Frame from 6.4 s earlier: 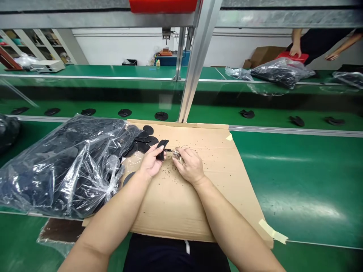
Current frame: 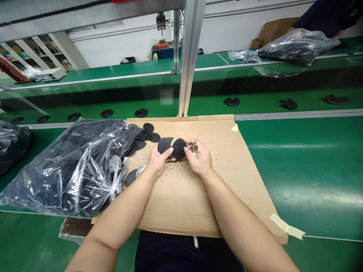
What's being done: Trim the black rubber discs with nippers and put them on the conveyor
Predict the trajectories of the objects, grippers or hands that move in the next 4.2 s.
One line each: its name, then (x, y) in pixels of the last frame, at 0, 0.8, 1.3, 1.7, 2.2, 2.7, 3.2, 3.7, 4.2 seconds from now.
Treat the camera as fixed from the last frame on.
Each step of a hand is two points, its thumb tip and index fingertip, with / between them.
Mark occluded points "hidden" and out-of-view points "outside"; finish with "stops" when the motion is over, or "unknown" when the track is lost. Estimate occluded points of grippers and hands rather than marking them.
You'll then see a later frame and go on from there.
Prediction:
cream-handled nippers: (195, 149) (196, 149) (194, 150) (189, 154) (189, 155) (185, 156) (186, 160) (183, 160) (193, 156)
curved black rubber piece with stem: (166, 146) (167, 147) (168, 149) (169, 150) (170, 150) (170, 148) (172, 151) (173, 151) (159, 106)
flat black rubber disc: (179, 148) (180, 148) (178, 150) (176, 151) (176, 150) (172, 148) (173, 151) (174, 150) (159, 106)
left hand: (175, 148)/(170, 143) (175, 150)/(171, 145) (177, 152)/(173, 145) (176, 151)/(175, 146) (177, 154)/(176, 151) (172, 147)/(172, 145) (172, 149)/(177, 149) (172, 149)/(176, 149) (163, 110)/(161, 103)
right hand: (185, 148)/(185, 143) (186, 147)/(187, 142) (184, 148)/(184, 144) (178, 151)/(182, 155) (177, 153)/(186, 159) (176, 154)/(173, 149) (176, 156)/(172, 156) (177, 157)/(174, 157) (188, 145)/(192, 142)

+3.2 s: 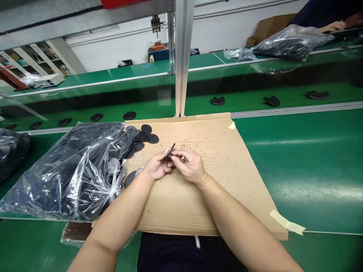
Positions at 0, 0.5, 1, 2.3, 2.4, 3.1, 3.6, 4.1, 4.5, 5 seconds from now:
cream-handled nippers: (183, 159) (181, 159) (191, 155) (200, 105) (202, 105) (190, 147) (187, 149) stops
curved black rubber piece with stem: (170, 152) (171, 151) (158, 106) (163, 111) stops
curved black rubber piece with stem: (218, 101) (218, 101) (218, 101) (208, 99) (209, 99) (185, 142) (162, 141) (166, 143) stops
flat black rubber disc: (171, 151) (172, 150) (158, 106) (163, 111) stops
left hand: (170, 149)/(175, 150) (170, 149)/(174, 149) (160, 111)/(157, 104) (180, 154)/(184, 146) (181, 154)/(186, 145) (164, 140)/(176, 149) (166, 145)/(164, 142) (167, 147)/(167, 143) stops
right hand: (173, 156)/(170, 156) (174, 157)/(171, 157) (186, 145)/(189, 142) (199, 109)/(203, 106) (200, 109)/(206, 106) (180, 147)/(180, 140) (182, 150)/(182, 145) (181, 151)/(181, 145) (182, 150)/(182, 145) (187, 153)/(183, 146)

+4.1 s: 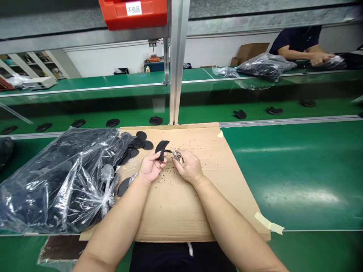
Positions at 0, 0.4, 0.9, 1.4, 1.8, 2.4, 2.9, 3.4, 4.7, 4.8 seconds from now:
cream-handled nippers: (178, 156) (178, 155) (178, 156) (178, 157) (182, 155) (177, 159) (172, 164) (171, 166) (185, 160) (189, 161)
curved black rubber piece with stem: (162, 150) (162, 149) (162, 150) (161, 148) (161, 148) (162, 152) (163, 158) (165, 159) (159, 157) (161, 154)
right hand: (175, 157)/(175, 152) (176, 157)/(176, 152) (180, 159)/(177, 153) (176, 160)/(172, 158) (176, 157)/(174, 154) (173, 162)/(171, 155) (171, 167)/(167, 161) (171, 168)/(168, 167) (180, 156)/(175, 156) (185, 152)/(178, 154)

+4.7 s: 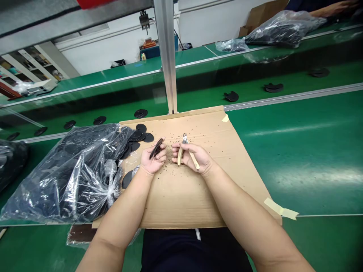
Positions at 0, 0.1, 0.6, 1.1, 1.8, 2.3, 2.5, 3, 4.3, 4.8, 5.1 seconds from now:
cream-handled nippers: (185, 149) (189, 150) (135, 163) (138, 153) (180, 142) (181, 142) (178, 143) (175, 149) (190, 99) (217, 96) (204, 111)
curved black rubber piece with stem: (157, 148) (160, 145) (171, 146) (166, 145) (158, 143) (161, 145) (160, 143) (163, 145) (156, 105) stops
curved black rubber piece with stem: (231, 97) (231, 97) (231, 97) (231, 97) (231, 97) (231, 97) (231, 97) (231, 97) (231, 97) (190, 101) (177, 114)
flat black rubber disc: (136, 173) (136, 173) (136, 173) (131, 157) (166, 142) (170, 145) (167, 144) (163, 145) (156, 105) stops
left hand: (160, 145)/(164, 139) (162, 144)/(162, 139) (164, 139)/(162, 136) unknown
right hand: (180, 145)/(174, 146) (185, 141)/(177, 144) (138, 165)/(135, 165) (136, 157)/(138, 155) (170, 141)/(173, 140) (169, 143)/(173, 144) (168, 143)/(171, 145) (167, 148)/(164, 146) (183, 95)/(185, 95) (200, 95)/(202, 99) unknown

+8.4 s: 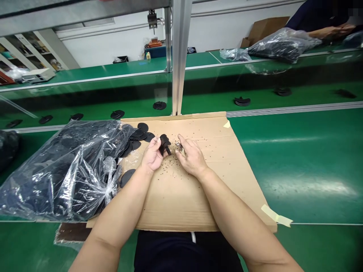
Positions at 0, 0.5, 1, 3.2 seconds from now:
cream-handled nippers: (180, 148) (177, 149) (174, 155) (164, 143)
flat black rubber disc: (128, 178) (128, 178) (128, 178) (162, 137)
left hand: (162, 139)/(160, 138) (163, 141)/(160, 139) (164, 141)/(165, 139) (164, 141)/(167, 141)
right hand: (177, 150)/(177, 136) (176, 152)/(174, 139) (173, 157)/(168, 149) (153, 149)/(152, 142)

